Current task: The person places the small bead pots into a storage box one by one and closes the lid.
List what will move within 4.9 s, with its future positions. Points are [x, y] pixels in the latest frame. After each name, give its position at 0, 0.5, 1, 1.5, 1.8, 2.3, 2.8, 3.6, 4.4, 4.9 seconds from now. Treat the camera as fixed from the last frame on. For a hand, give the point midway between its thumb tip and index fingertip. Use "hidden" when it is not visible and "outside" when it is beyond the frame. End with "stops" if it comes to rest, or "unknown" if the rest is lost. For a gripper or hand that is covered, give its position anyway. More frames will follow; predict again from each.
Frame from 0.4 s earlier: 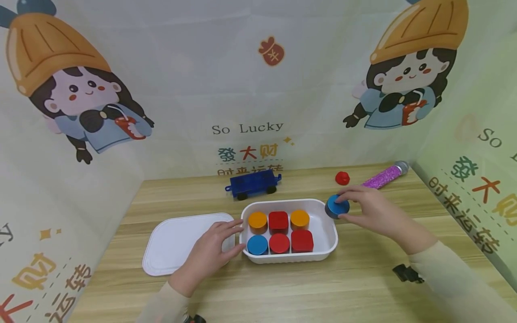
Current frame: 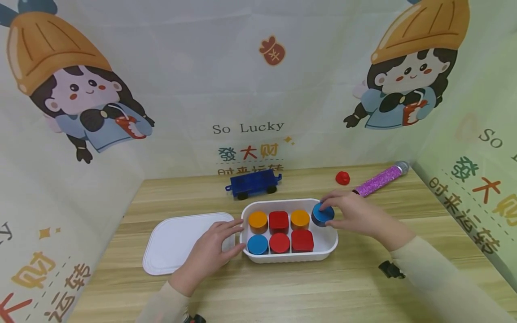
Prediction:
round blue bead pot: [322, 214] [319, 227] stops
white storage box lid: [187, 242] [187, 242] [187, 242] [187, 242] [187, 242] [187, 242] [187, 242] [190, 244] [193, 237] [182, 229]
right hand: [313, 215] [308, 226] [309, 227] [320, 221] stops

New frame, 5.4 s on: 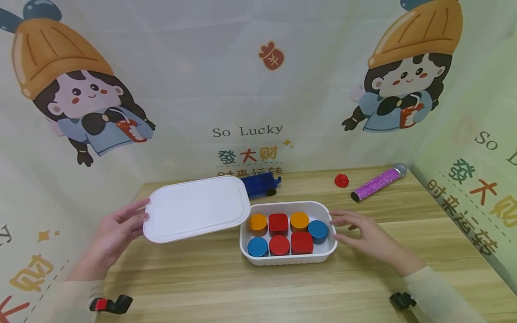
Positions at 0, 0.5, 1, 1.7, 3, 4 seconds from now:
white storage box lid: [196, 209] [245, 215] [268, 222] [274, 227] [287, 221] hidden
left hand: [152, 204] [194, 207] [215, 212] [220, 217] [232, 217] unknown
right hand: [320, 225] [320, 225] [318, 221] [316, 218] [324, 211] unknown

